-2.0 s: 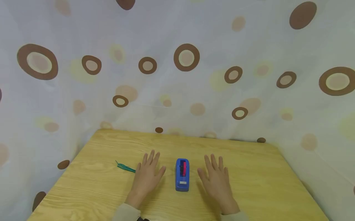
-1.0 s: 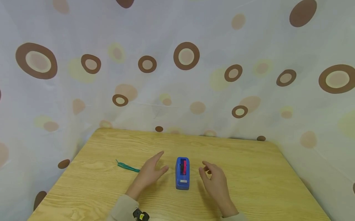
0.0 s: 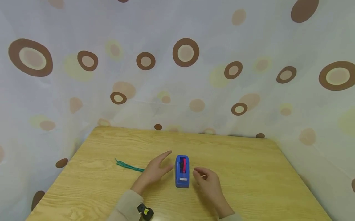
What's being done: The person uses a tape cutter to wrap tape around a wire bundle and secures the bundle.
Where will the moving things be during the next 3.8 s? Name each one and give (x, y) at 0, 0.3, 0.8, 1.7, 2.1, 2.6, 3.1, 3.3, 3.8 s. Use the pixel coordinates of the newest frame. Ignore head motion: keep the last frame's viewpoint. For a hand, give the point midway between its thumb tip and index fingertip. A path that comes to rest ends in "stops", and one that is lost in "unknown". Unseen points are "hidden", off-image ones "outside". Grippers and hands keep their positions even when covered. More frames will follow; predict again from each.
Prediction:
left hand: (176, 156) (179, 156) (182, 158) stops
right hand: (197, 168) (194, 169) (191, 172) (188, 175) (188, 174) (188, 174) (188, 173) stops

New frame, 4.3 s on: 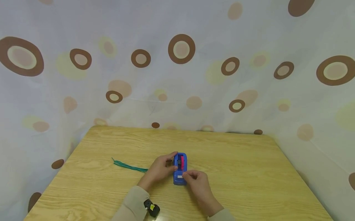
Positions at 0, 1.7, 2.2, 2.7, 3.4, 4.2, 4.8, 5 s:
clear adhesive tape strip: (183, 172) (183, 176) (183, 178) (183, 179) stops
right hand: (187, 171) (186, 178) (186, 181) (187, 184) (186, 189) stops

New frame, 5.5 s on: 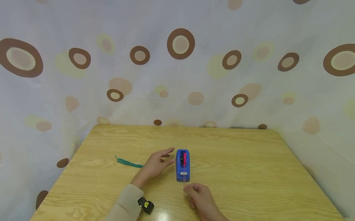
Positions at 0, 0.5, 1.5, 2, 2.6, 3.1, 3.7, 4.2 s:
left hand: (179, 152) (174, 151) (166, 151) (162, 153) (157, 154) (153, 154) (149, 157) (147, 158)

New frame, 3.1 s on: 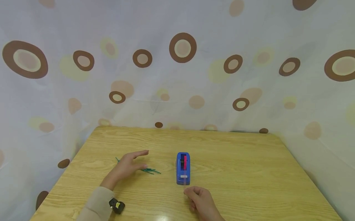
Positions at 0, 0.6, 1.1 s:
left hand: (153, 156) (149, 159) (147, 160)

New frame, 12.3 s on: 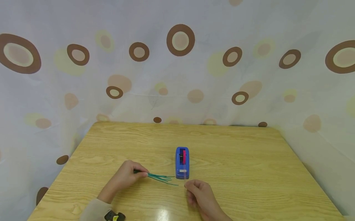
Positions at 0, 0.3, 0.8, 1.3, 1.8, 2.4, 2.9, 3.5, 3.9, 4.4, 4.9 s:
green wire bundle: (151, 176) (154, 176) (158, 176) (162, 177) (166, 177) (169, 176) (172, 177) (175, 177) (178, 178) (180, 178) (182, 178)
left hand: (154, 172) (157, 172) (161, 172) (165, 173) (168, 173) (171, 173) (174, 173) (177, 174) (179, 174) (182, 175) (183, 176)

